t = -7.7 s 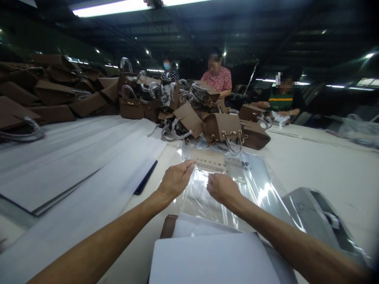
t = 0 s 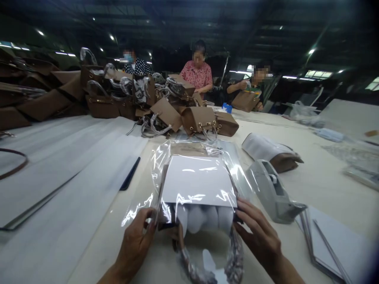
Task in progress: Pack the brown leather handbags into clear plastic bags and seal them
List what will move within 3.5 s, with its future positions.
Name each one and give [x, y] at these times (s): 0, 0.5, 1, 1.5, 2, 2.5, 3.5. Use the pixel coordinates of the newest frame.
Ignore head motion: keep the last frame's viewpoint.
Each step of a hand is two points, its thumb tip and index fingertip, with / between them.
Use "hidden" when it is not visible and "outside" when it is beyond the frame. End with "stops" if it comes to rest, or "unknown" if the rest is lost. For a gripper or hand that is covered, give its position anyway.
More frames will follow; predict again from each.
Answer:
brown handbag wrapped in white paper: [199, 201] [190, 149] [184, 144] [183, 144] [183, 144] [176, 112] [202, 229]
clear plastic bag with printed logo: [197, 180] [190, 156] [185, 149] [185, 149] [185, 149] [177, 122] [198, 226]
left hand: [157, 217]/[156, 211] [170, 158]/[167, 137] [168, 148]/[166, 131] [166, 148]/[165, 131] [166, 147]/[165, 131] [143, 97]/[144, 66] [144, 275]/[141, 278]
right hand: [236, 223]/[235, 214] [207, 143]/[208, 142] [211, 162]/[209, 151] [219, 151]/[218, 152] [217, 149]/[214, 150] [259, 86]/[256, 85] [280, 185]/[272, 183]

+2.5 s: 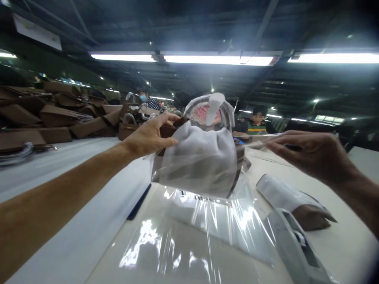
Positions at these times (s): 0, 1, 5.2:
brown handbag wrapped in white paper: [201, 156] outside hidden
clear plastic bag with printed logo: [201, 164] outside hidden
left hand: [179, 143]/[182, 122] outside unknown
right hand: [273, 145]/[269, 143] [309, 250]/[299, 246] [273, 205]/[264, 167]

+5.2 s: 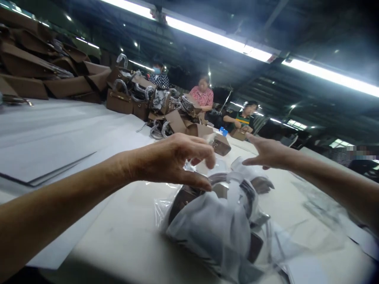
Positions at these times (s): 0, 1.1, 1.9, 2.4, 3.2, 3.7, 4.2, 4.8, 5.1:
brown handbag wrapped in white paper: [213, 223] [265, 235] [233, 214] [255, 208] [277, 223] [331, 259] [327, 247] [319, 238] [324, 241]
clear plastic bag with printed logo: [213, 217] [229, 215] [235, 206] [254, 198] [278, 215] [336, 250] [334, 241] [332, 236] [337, 239]
left hand: [210, 186]/[208, 173] [239, 232]/[272, 182] [242, 166]/[234, 167] [262, 152]/[248, 155] [355, 170]/[323, 168] outside/[347, 200] outside/[351, 204] outside/[362, 207] outside
right hand: [242, 163]/[242, 142] [250, 160]/[249, 162] [321, 206]/[305, 185] unknown

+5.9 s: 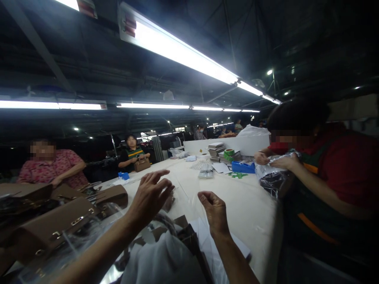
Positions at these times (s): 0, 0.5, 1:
brown handbag wrapped in white paper: [163, 256] [169, 233] [162, 282]
clear plastic bag with printed logo: [166, 242] [175, 224] [163, 262]
left hand: [172, 187]/[170, 188] [173, 189]/[171, 186] [95, 224]/[105, 198]
right hand: [200, 194]/[200, 195] [198, 186]/[196, 188] [196, 196]/[198, 198]

